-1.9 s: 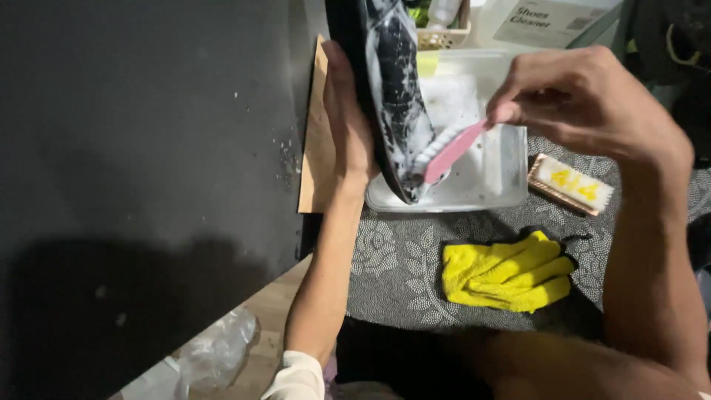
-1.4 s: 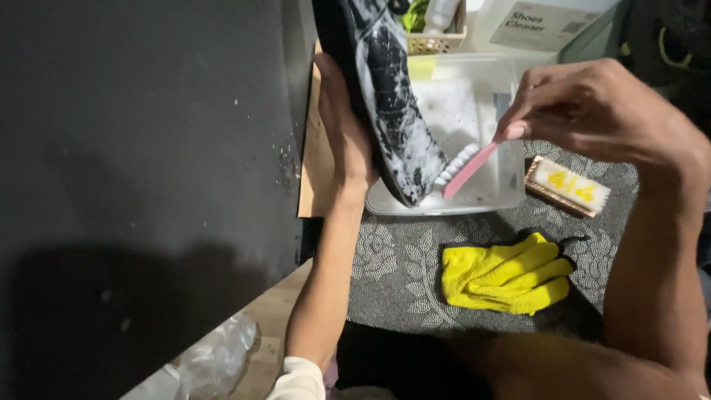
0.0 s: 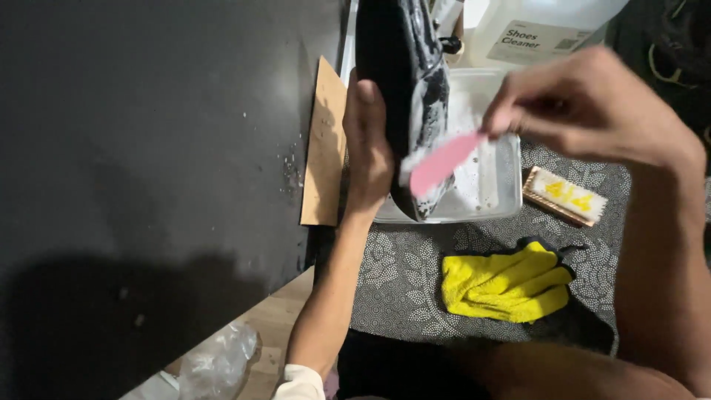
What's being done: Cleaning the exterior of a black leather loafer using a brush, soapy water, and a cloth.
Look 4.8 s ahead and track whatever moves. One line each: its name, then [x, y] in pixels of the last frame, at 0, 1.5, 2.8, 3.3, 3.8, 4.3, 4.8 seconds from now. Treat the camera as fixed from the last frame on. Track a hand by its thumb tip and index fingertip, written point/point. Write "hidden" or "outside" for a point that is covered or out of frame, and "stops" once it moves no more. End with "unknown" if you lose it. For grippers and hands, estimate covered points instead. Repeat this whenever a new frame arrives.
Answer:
black leather loafer: [405, 78] [402, 84] [389, 80] [385, 81] [374, 82] stops
pink handled brush: [458, 153] [465, 121] [465, 126] [479, 148] [510, 109] [520, 106] [558, 114]
left hand: [358, 85]/[363, 116] [359, 81]/[379, 71] [345, 80]/[366, 78] [332, 79]/[373, 48] [319, 86]/[336, 52] [320, 85]/[351, 43] [325, 87]/[351, 52]
right hand: [496, 126]/[489, 133] [504, 99]/[496, 112] [497, 118]/[491, 128] [515, 131]/[506, 134] [542, 101]/[550, 104] [541, 118]/[545, 126] [575, 127]/[588, 111]

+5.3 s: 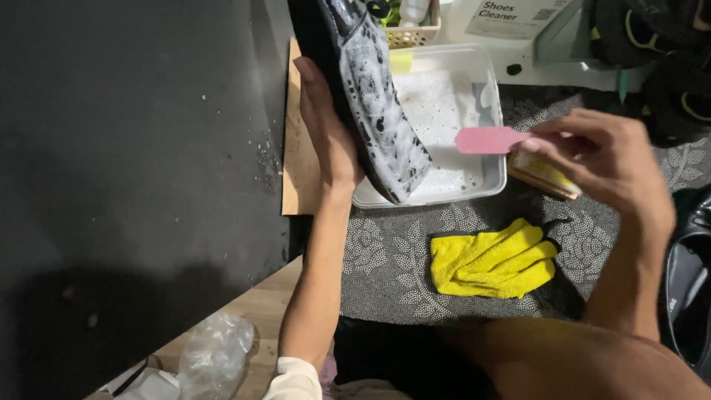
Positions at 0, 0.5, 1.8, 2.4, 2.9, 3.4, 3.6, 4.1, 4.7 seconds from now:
black leather loafer: [353, 67] [352, 69] [362, 73] [395, 76] [397, 49] outside [366, 67] outside outside
pink handled brush: [505, 140] [565, 175] [531, 214] stops
yellow cloth: [493, 261] [493, 261] [472, 274] [640, 66] [397, 209] [387, 121] [482, 245] [460, 166] [544, 129]
left hand: [299, 69]/[336, 31] [297, 71]/[332, 30] [306, 70]/[348, 33] [338, 55]/[397, 55] [336, 34]/[359, 33] [332, 27]/[414, 33] [268, 17]/[360, 15] outside [280, 4]/outside
right hand: [538, 151]/[540, 138] [596, 184]/[594, 187] [496, 289]/[489, 262] [676, 38]/outside [444, 209]/[397, 193] [465, 127]/[439, 107] [533, 232]/[481, 224] [498, 182]/[489, 171] [558, 171]/[575, 169]

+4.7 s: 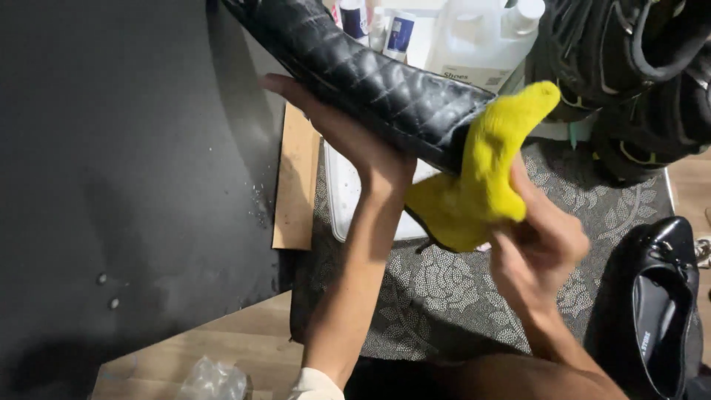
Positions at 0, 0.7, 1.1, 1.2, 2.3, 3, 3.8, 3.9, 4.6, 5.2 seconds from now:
black leather loafer: [344, 72] [384, 80] [354, 81] [358, 80] [448, 187] [393, 229] [391, 254] [386, 180] [411, 164] [378, 148]
yellow cloth: [483, 172] [460, 201] [461, 192] [463, 203] [482, 99] [437, 172] [431, 190] [435, 240] [434, 210] [425, 227]
left hand: [271, 88]/[319, 28] [312, 72]/[373, 49] [288, 98]/[332, 50] [286, 97]/[331, 48] [421, 169]/[414, 143] [366, 168]/[413, 172] [358, 150]/[416, 175] [357, 149]/[416, 175] [379, 161]/[419, 141] [323, 128]/[386, 135]
right hand: [496, 206]/[510, 204] [482, 211]/[474, 184] [441, 218]/[467, 172] [469, 215]/[473, 184] [492, 87]/[490, 63] [466, 198]/[447, 179] [441, 253]/[408, 244] [488, 271]/[443, 281] [429, 215]/[428, 197] [412, 242]/[406, 231]

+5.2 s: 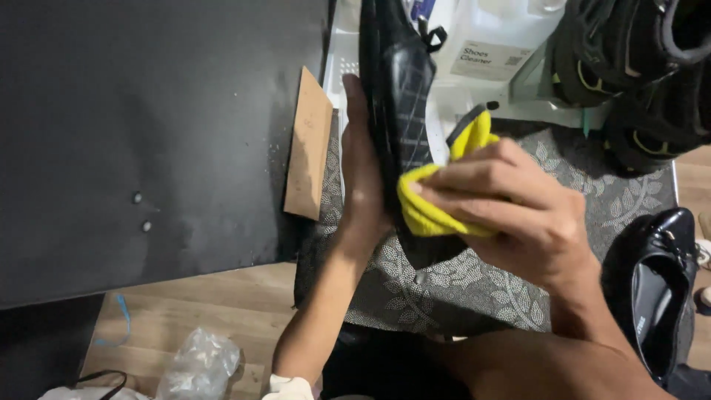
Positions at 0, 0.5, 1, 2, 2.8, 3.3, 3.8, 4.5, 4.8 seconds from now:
black leather loafer: [403, 111] [383, 106] [434, 89] [428, 96] [406, 120] [387, 121] [373, 131] [380, 144] [374, 144]
pink handled brush: [482, 220] [482, 220] [482, 220] [482, 220] [508, 221] [556, 190] [511, 151] [455, 102] [468, 88]
yellow cloth: [444, 194] [509, 246] [475, 159] [495, 263] [455, 263] stops
left hand: [351, 85]/[412, 100] [351, 66]/[413, 84] [363, 49]/[420, 79] [367, 47]/[441, 59] [358, 70]/[425, 104] [325, 118]/[394, 119] [344, 140]/[407, 121] [353, 165]/[393, 121] [358, 158]/[368, 109]
right hand: [434, 205]/[432, 191] [516, 257]/[497, 224] [479, 171]/[485, 142] [499, 267]/[479, 243] [511, 233]/[511, 215] [561, 212]/[576, 200] [430, 147]/[422, 141] [473, 103]/[479, 92] [490, 81]/[498, 79]

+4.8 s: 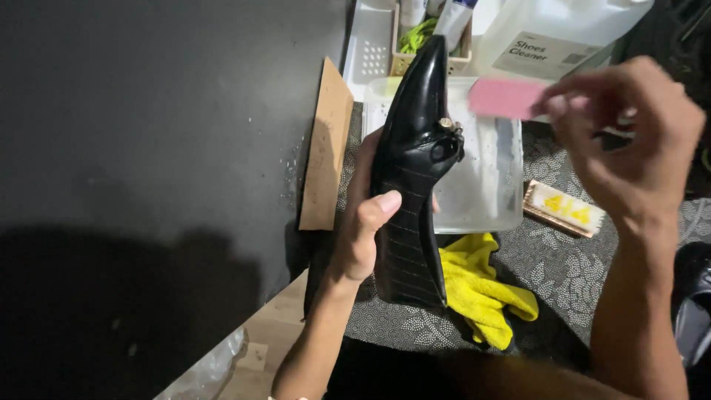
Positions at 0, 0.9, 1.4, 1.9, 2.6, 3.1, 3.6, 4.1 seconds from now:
black leather loafer: [413, 178] [433, 189] [445, 190] [447, 189] [448, 200] [426, 206] [414, 216] [410, 217]
pink handled brush: [522, 100] [473, 137] [493, 128] [514, 117] [503, 153] [513, 107] [505, 117] [505, 155]
left hand: [394, 198]/[406, 130] [431, 202]/[424, 139] [452, 207]/[424, 138] [458, 213]/[424, 137] [445, 222]/[428, 141] [385, 207]/[461, 199] [365, 195]/[487, 190] [373, 185]/[481, 182]
right hand: [557, 98]/[567, 95] [509, 122]/[525, 126] [513, 130]/[541, 132] [538, 144]/[565, 150] [538, 160]/[549, 156] [528, 121]/[548, 123] [526, 121]/[538, 112] [522, 145]/[526, 140]

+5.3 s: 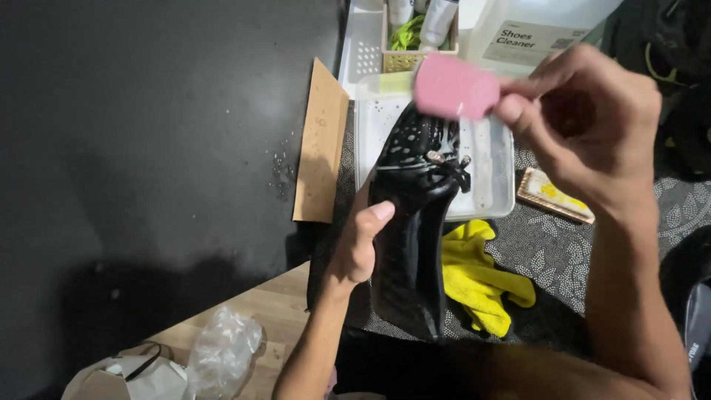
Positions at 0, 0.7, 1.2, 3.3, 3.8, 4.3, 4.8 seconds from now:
black leather loafer: [413, 206] [411, 207] [376, 221] [370, 256] [370, 272] [375, 271] [382, 236]
pink handled brush: [472, 91] [472, 91] [573, 273] [597, 292] stops
yellow cloth: [483, 278] [483, 278] [483, 278] [483, 278] [483, 278] [483, 278] [454, 289]
left hand: [387, 208]/[413, 181] [422, 226]/[402, 171] [369, 228]/[369, 182] [356, 270]/[335, 215] [359, 266]/[359, 214] [362, 263]/[360, 208] [368, 233]/[365, 184]
right hand: [497, 128]/[510, 124] [495, 111]/[526, 114] [596, 278]/[598, 293] unknown

